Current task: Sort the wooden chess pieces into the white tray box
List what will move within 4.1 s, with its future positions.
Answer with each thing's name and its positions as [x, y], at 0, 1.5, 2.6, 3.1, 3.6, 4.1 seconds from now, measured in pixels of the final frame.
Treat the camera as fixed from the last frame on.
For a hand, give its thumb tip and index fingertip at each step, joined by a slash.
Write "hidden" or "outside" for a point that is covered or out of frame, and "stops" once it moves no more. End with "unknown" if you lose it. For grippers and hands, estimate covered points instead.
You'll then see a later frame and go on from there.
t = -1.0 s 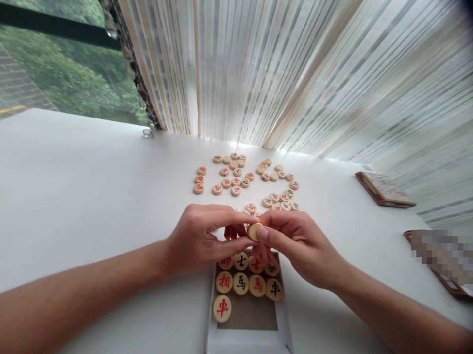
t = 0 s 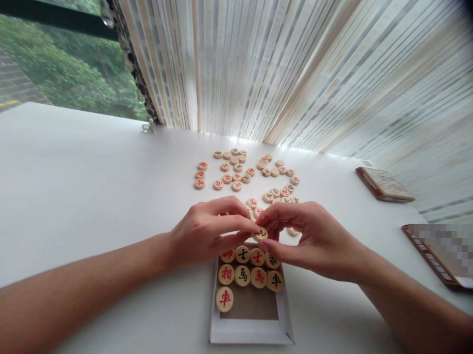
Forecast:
wooden chess piece with black 炮: [260, 234] [242, 307] [241, 301] stops
left hand: [253, 234]/[260, 236] [236, 215]/[249, 220] [238, 215]/[249, 219] [233, 207]/[245, 208] [217, 179]/[223, 176] [209, 170]/[214, 168]
right hand: [259, 246]/[257, 239] [247, 314]/[248, 320] [244, 308]/[244, 314] [267, 270]/[265, 279] [274, 203]/[271, 205] [254, 165]/[251, 168]

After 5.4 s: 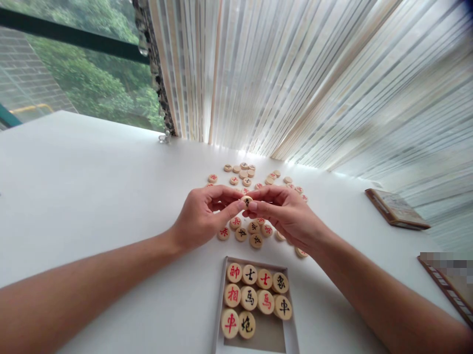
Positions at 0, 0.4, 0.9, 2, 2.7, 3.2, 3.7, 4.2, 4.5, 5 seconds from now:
wooden chess piece with black 炮: [247, 203] [250, 205] [251, 207] [266, 227] [270, 237] [269, 236] [269, 235] [270, 231] [269, 231] [270, 237]
left hand: [249, 206]/[249, 201] [249, 209]/[251, 205] [248, 210]/[254, 206] [269, 239]/[274, 220] [266, 242]/[274, 228] [268, 241]/[273, 237] [270, 240]/[275, 233] [270, 236]/[275, 221] [270, 243]/[274, 223] [271, 251]/[276, 231]
right hand: [248, 207]/[246, 198] [251, 211]/[250, 201] [250, 211]/[253, 202] [265, 233]/[261, 219] [264, 251]/[269, 229] [268, 242]/[270, 229] [271, 239]/[268, 227] [276, 234]/[265, 224] [273, 240]/[269, 219] [262, 256]/[266, 229]

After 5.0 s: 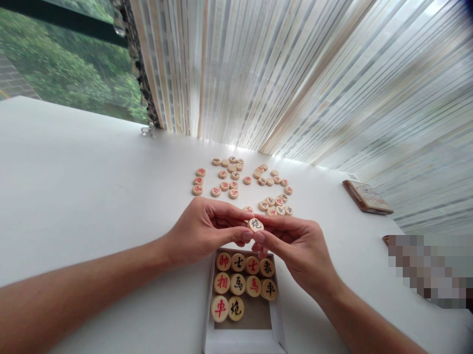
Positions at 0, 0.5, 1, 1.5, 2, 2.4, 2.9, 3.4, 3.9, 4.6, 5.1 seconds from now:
wooden chess piece with black 炮: [256, 226] [257, 232] [257, 233] [262, 235] [261, 236] [257, 234] [257, 230] [259, 231] [256, 224] [257, 227] [256, 234]
left hand: [257, 239]/[262, 220] [255, 241]/[259, 228] [257, 245]/[262, 229] [258, 245]/[266, 233] [259, 250]/[264, 238] [256, 246]/[262, 231] [255, 239]/[263, 225] [257, 241]/[265, 229] [251, 231]/[255, 217] [253, 233]/[260, 218] [256, 247]/[265, 225]
right hand: [249, 244]/[253, 219] [250, 251]/[253, 226] [259, 227]/[251, 227] [251, 256]/[259, 235] [250, 252]/[256, 240] [256, 239]/[248, 227] [254, 241]/[250, 226] [254, 238]/[252, 225] [257, 238]/[259, 212] [255, 236]/[252, 223] [256, 230]/[253, 251]

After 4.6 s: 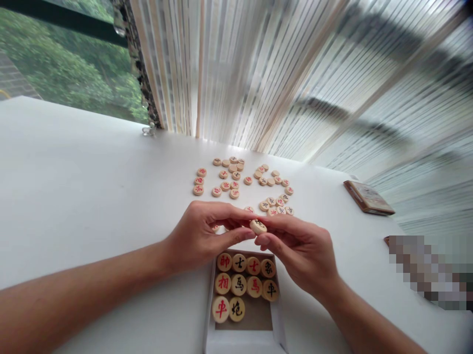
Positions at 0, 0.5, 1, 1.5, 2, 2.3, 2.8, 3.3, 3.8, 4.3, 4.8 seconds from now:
wooden chess piece with black 炮: [258, 227] [257, 234] [257, 241] [259, 237] [260, 241] [259, 236] [260, 239] [260, 240] [257, 232] [257, 236] [254, 235]
left hand: [254, 233]/[261, 219] [256, 248]/[266, 225] [258, 251]/[266, 241] [259, 246]/[265, 232] [261, 252]/[267, 239] [259, 247]/[264, 230] [259, 249]/[264, 235] [259, 250]/[266, 235] [253, 236]/[257, 230] [249, 237]/[255, 233] [252, 237]/[254, 226]
right hand: [256, 237]/[253, 224] [257, 231]/[254, 252] [248, 247]/[258, 254] [250, 254]/[255, 247] [259, 231]/[261, 256] [259, 240]/[256, 249] [251, 251]/[259, 252] [252, 257]/[255, 250] [260, 240]/[252, 229] [254, 246]/[255, 228] [258, 243]/[255, 233]

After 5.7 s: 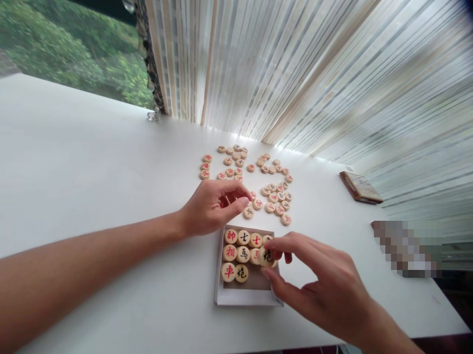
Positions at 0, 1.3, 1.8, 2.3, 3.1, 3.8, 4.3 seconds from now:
wooden chess piece with black 炮: [267, 256] [243, 273] stops
left hand: [247, 201]/[250, 204] [248, 204]/[252, 207] [246, 201]/[250, 204] [221, 166]/[218, 176] [224, 175]/[207, 189] [227, 176]/[211, 188] [229, 176]/[214, 190]
right hand: [268, 264]/[265, 254] [246, 280]/[244, 276] [263, 266]/[262, 257] [268, 163]/[267, 169] [283, 155]/[279, 164] [280, 161]/[276, 165] [290, 162]/[280, 155]

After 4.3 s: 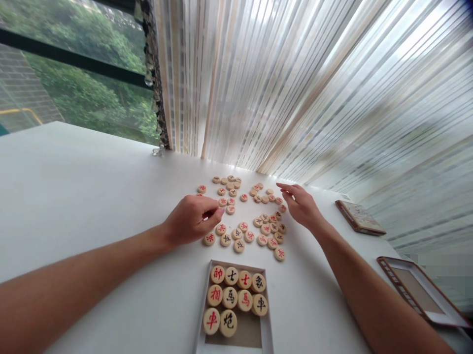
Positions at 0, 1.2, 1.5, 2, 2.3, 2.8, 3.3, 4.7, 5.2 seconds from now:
wooden chess piece with red 炮: [273, 218] [273, 218] [273, 218] [273, 218] [271, 219] [258, 208] [231, 219] [235, 215] [235, 215]
left hand: [220, 208]/[205, 223] [222, 210]/[204, 223] [221, 209]/[204, 223] [220, 211]/[203, 224] [220, 211]/[203, 225] [225, 211]/[213, 224] [234, 218]/[236, 219] [237, 220]/[238, 216] [239, 223]/[240, 211]
right hand: [283, 192]/[274, 185] [280, 196]/[274, 192] [273, 216]/[272, 213] [272, 219]/[269, 218] [271, 222]/[271, 219] [256, 211]/[256, 206] [229, 225]/[231, 217] [237, 217]/[234, 213] [237, 218]/[232, 210]

